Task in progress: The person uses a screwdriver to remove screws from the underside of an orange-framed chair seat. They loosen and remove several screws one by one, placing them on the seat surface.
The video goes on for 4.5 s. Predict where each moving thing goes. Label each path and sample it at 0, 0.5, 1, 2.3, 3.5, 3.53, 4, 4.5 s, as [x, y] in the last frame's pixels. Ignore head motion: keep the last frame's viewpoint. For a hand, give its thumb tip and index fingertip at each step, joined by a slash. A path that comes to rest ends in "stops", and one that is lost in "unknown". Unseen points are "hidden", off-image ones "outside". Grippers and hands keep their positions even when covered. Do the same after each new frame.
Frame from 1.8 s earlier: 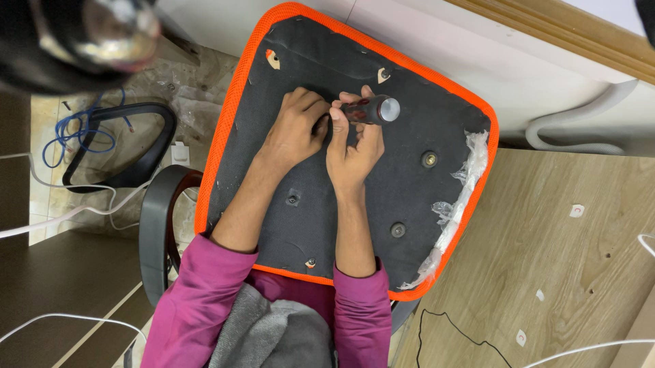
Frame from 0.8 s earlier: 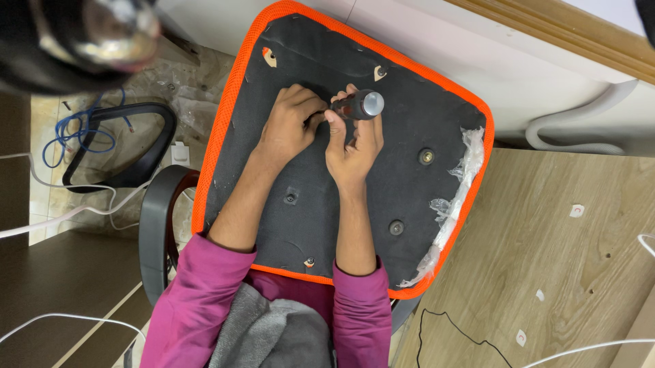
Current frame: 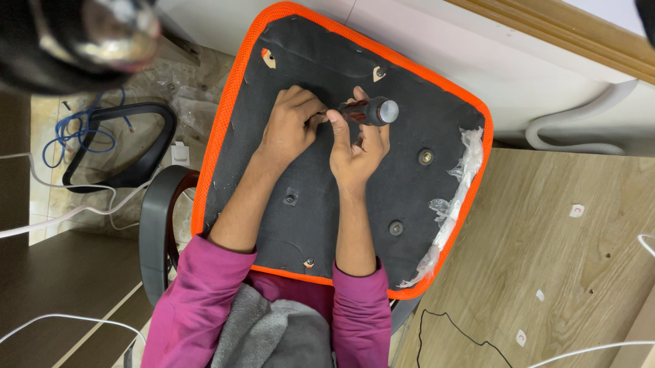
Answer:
black and red screwdriver: [363, 111] [375, 102] [375, 106] [373, 117] stops
right hand: [329, 113]/[347, 101] [348, 110]/[371, 84] [355, 114]/[390, 87] [351, 120]/[388, 99] [347, 125]/[386, 97] [346, 125]/[385, 98] [351, 122]/[394, 97] [354, 124]/[392, 98]

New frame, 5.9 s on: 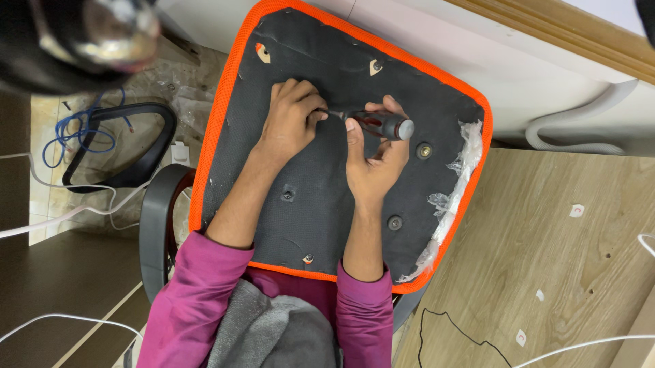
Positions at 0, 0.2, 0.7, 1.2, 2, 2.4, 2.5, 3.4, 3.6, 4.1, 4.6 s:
black and red screwdriver: [372, 122] [377, 126] [364, 117] [348, 121] [381, 148] [392, 159] [392, 164] [391, 170] [379, 159] [385, 155] [394, 152]
orange-edged chair seat: [338, 150] [333, 142] [338, 144] [342, 157] [347, 155] [350, 154] [350, 156] [349, 145] stops
left hand: [326, 113]/[325, 110] [312, 107]/[314, 105] [316, 109]/[317, 106] [318, 119]/[324, 114] [327, 123]/[327, 123] [329, 128]/[328, 126] [329, 128]/[330, 128] [312, 126]/[318, 124] [311, 123]/[311, 119] [320, 117]/[319, 114] [319, 120]/[314, 118]
right hand: [350, 123]/[385, 102] [354, 125]/[391, 108] [338, 112]/[369, 97] [322, 110]/[344, 104] [359, 136]/[373, 122] [371, 151]/[380, 133] [373, 153]/[382, 136] [363, 160]/[377, 138] [346, 152]/[368, 131] [360, 149]/[411, 125] [369, 151]/[430, 133]

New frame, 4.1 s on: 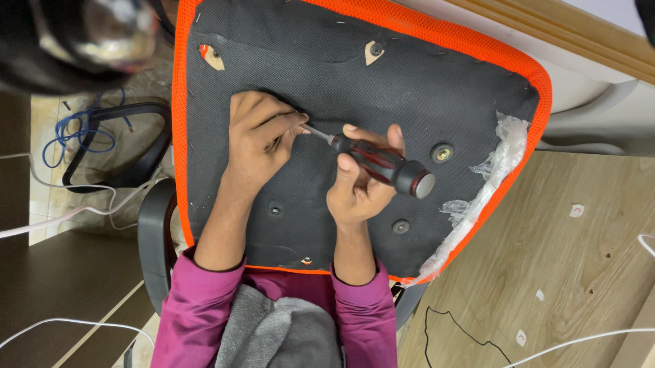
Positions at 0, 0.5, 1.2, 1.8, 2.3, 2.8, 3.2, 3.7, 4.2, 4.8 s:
black and red screwdriver: [374, 160] [384, 157] [381, 116] [374, 126] [383, 129] [373, 147] [373, 151] [369, 149] [359, 137] [360, 114]
orange-edged chair seat: [340, 145] [338, 144] [339, 130] [334, 132] [337, 134] [338, 134] [338, 134] [340, 133] [336, 128] [334, 126]
left hand: [307, 121]/[305, 119] [307, 124]/[301, 122] [309, 104]/[304, 99] [299, 107]/[293, 103] [302, 109]/[297, 106] [306, 109]/[300, 107] [304, 108]/[302, 106] [308, 108]/[304, 105] [300, 99]/[298, 98] [302, 98]/[299, 92]
right hand: [347, 155]/[400, 129] [358, 156]/[420, 137] [354, 117]/[412, 96] [348, 128]/[399, 108] [358, 131]/[408, 112] [345, 144]/[390, 134] [348, 146]/[403, 143] [344, 148]/[396, 134] [332, 135]/[380, 113] [329, 119]/[383, 93]

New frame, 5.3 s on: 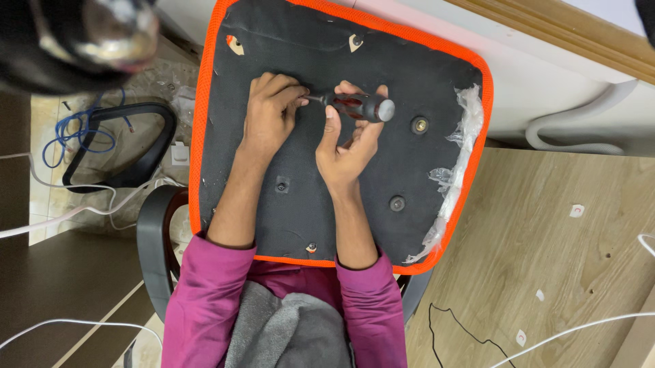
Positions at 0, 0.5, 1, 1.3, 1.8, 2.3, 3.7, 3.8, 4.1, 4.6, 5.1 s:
black and red screwdriver: [352, 104] [325, 98] [347, 107] [335, 107] [326, 111] [332, 117] [345, 120] [345, 119] [354, 106] [353, 111] [351, 114]
orange-edged chair seat: [334, 131] [325, 138] [324, 138] [321, 135] [319, 134] [318, 134] [331, 139] stops
left hand: [305, 97]/[307, 91] [284, 108]/[290, 102] [291, 104]/[297, 99] [287, 104]/[291, 99] [283, 103]/[285, 96] [280, 101]/[287, 96] [300, 103]/[310, 96] [296, 104]/[310, 95] [307, 101]/[310, 94] [310, 104]/[308, 98] [312, 104]/[313, 96]
right hand: [330, 108]/[381, 85] [304, 104]/[341, 79] [320, 110]/[365, 87] [318, 114]/[362, 86] [314, 122]/[361, 92] [315, 122]/[349, 100] [328, 123]/[366, 101] [330, 123]/[368, 98] [337, 113]/[376, 87] [337, 118]/[373, 93] [337, 118]/[362, 102]

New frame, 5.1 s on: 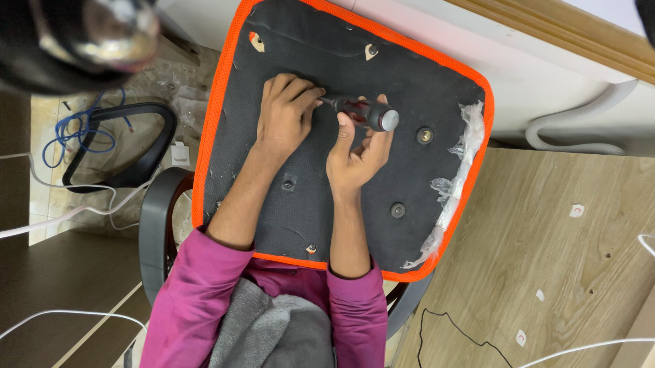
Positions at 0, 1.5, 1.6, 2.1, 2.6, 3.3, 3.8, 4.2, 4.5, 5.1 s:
black and red screwdriver: [359, 111] [356, 120] [359, 117] [356, 121] [356, 122] [354, 119] [356, 123] [364, 118] [360, 125] [361, 123]
right hand: [345, 115]/[371, 100] [340, 121]/[375, 106] [344, 121]/[383, 108] [341, 121]/[385, 105] [339, 122]/[379, 108] [338, 121]/[381, 101] [333, 121]/[379, 101] [346, 120]/[391, 100] [340, 123]/[382, 103] [340, 123]/[386, 102]

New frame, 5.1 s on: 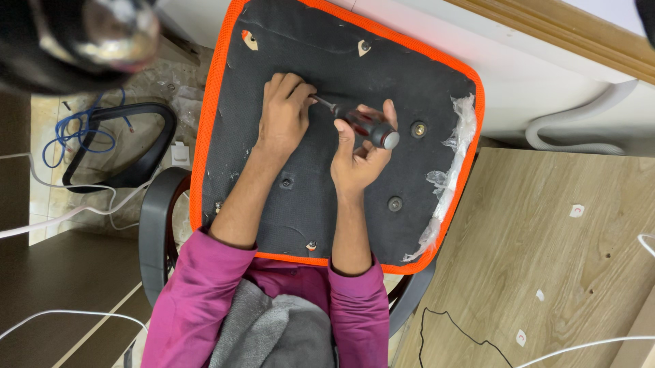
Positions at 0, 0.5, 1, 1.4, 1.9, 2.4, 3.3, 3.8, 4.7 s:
left hand: [313, 97]/[314, 90] [311, 96]/[314, 90] [316, 97]/[317, 89] [319, 100]/[317, 92] [315, 96]/[316, 90] [316, 96]/[315, 90] [310, 99]/[320, 87] [312, 97]/[316, 90] [292, 99]/[299, 95]
right hand: [339, 122]/[385, 101] [332, 122]/[369, 100] [341, 121]/[370, 95] [350, 121]/[389, 102] [347, 120]/[384, 101] [349, 123]/[403, 106] [353, 123]/[409, 112] [344, 123]/[393, 106] [327, 118]/[351, 98]

